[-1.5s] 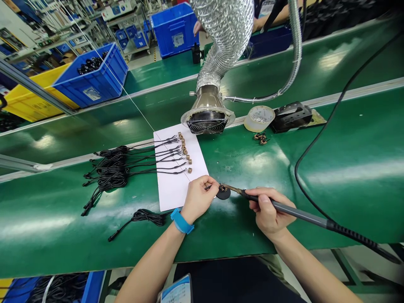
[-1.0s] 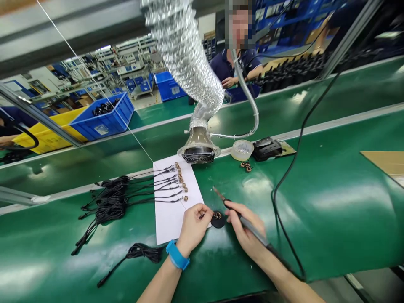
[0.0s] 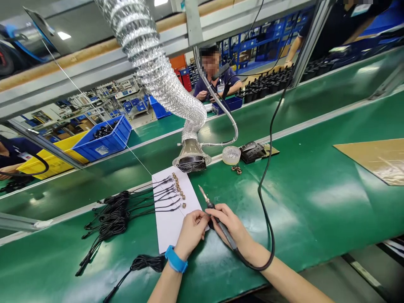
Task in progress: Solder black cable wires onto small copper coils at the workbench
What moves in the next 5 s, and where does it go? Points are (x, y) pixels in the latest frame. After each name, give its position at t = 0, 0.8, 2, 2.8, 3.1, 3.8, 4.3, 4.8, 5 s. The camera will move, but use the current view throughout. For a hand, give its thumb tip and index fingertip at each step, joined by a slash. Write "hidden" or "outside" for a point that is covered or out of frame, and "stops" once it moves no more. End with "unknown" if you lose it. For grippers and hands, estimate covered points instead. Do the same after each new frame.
soldering iron: (221, 224) (266, 231) (263, 232) (263, 231) (263, 231) (236, 225) (220, 221) stops
thin solder wire: (133, 152) (140, 162) stops
right hand: (217, 222)/(206, 211) (241, 219)/(236, 220) (239, 221)/(234, 223) (240, 220)/(234, 223) (241, 220)/(236, 222) (223, 217)/(217, 209) (215, 219)/(206, 206) (218, 223)/(208, 210) (217, 224)/(207, 210)

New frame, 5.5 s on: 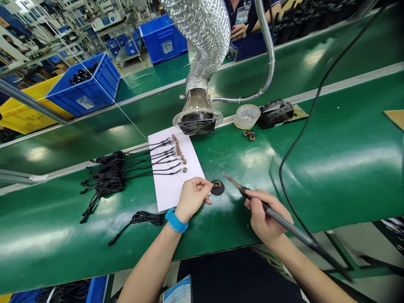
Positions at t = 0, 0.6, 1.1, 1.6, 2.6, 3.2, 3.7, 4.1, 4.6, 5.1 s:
soldering iron: (271, 212) (269, 217) (273, 216) (274, 215) (233, 192) (236, 192) (256, 189) (255, 190) (250, 191) (264, 190)
small copper coil: (217, 184) (217, 184) (217, 185) (217, 184) (216, 184) (224, 184) (231, 184) (231, 184) (226, 186) (217, 186)
thin solder wire: (131, 120) (132, 120) (131, 119) (130, 117) (133, 102) (128, 115) (127, 102) (129, 107) (132, 109) (131, 118)
left hand: (212, 184)/(212, 188) (213, 185)/(213, 188) (213, 185)/(213, 189) (213, 185)/(213, 188) (221, 190)/(219, 179) (223, 181)/(220, 178) (229, 188)/(226, 183) (229, 187)/(226, 184) (230, 191)/(228, 186) (221, 191)/(216, 182)
right hand: (249, 198)/(245, 192) (248, 202)/(240, 202) (252, 202)/(243, 201) (253, 201)/(245, 200) (224, 195)/(220, 173) (224, 194)/(223, 173) (238, 183)/(238, 173) (239, 182)/(239, 173) (234, 183)/(233, 172) (249, 180)/(247, 172)

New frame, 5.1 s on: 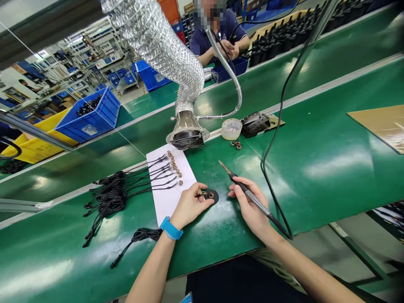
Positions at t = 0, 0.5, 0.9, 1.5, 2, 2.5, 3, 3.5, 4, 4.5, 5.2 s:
soldering iron: (250, 194) (250, 195) (251, 195) (263, 205) (258, 207) (261, 202) (260, 203) (257, 204) (259, 204) (259, 203) (233, 202)
left hand: (214, 200)/(209, 191) (211, 192)/(209, 197) (211, 191)/(209, 196) (208, 193)/(207, 198) stops
right hand: (235, 186)/(234, 179) (235, 188)/(232, 182) (236, 188)/(233, 182) (243, 196)/(236, 198) (236, 198)/(230, 200) (243, 195)/(236, 196) (241, 195)/(234, 198) (238, 198)/(232, 199) (242, 195)/(235, 197) (241, 194)/(234, 195) (221, 196)/(217, 185)

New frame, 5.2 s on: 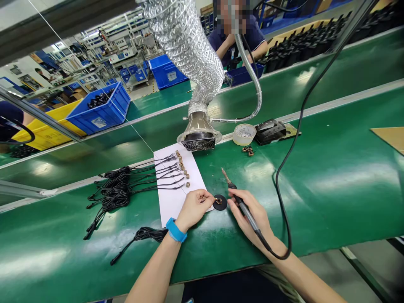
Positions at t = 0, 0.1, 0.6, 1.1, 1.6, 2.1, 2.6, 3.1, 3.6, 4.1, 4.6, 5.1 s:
soldering iron: (245, 210) (243, 209) (237, 209) (237, 208) (245, 204) (253, 208) (257, 208) (256, 208) (258, 208) (261, 206) (206, 202) (191, 193)
bundled black cable: (148, 233) (148, 233) (149, 233) (151, 235) (152, 235) (153, 236) (153, 236) (153, 235) (150, 237) (146, 240) (109, 226) (109, 217)
small copper coil: (218, 201) (218, 200) (220, 200) (220, 199) (225, 203) (235, 198) (236, 199) (235, 200) (236, 199) (239, 200) (197, 198) (183, 192)
thin solder wire: (138, 133) (138, 133) (139, 134) (138, 133) (138, 133) (139, 134) (140, 131) (138, 131) (133, 133) (133, 114) stops
left hand: (215, 199)/(214, 202) (215, 199)/(214, 202) (215, 198)/(215, 200) (222, 202)/(222, 200) (232, 208)/(229, 200) (227, 199)/(227, 204) (229, 200)/(227, 209) (225, 198)/(225, 211) (220, 194)/(225, 200) (172, 231)/(168, 219) (109, 226)/(110, 221) (140, 211)/(141, 205)
right hand: (231, 203)/(228, 191) (229, 204)/(226, 190) (228, 208)/(222, 190) (230, 208)/(222, 190) (235, 201)/(229, 188) (241, 203)/(240, 193) (242, 202)/(243, 193) (241, 203)/(243, 192) (243, 202)/(245, 192) (243, 202)/(249, 190) (198, 200)/(194, 189) (189, 194)/(181, 187)

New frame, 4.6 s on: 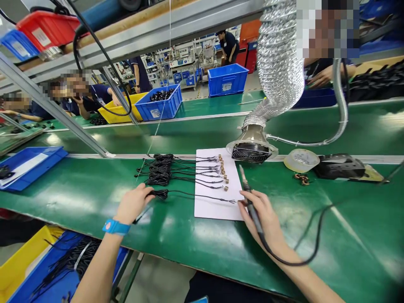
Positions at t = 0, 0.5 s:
soldering iron: (252, 209) (232, 196)
small copper coil: (242, 202) (224, 192)
left hand: (154, 195)/(153, 192) (180, 194)/(179, 189)
right hand: (242, 204)/(241, 192) (229, 196)/(223, 187)

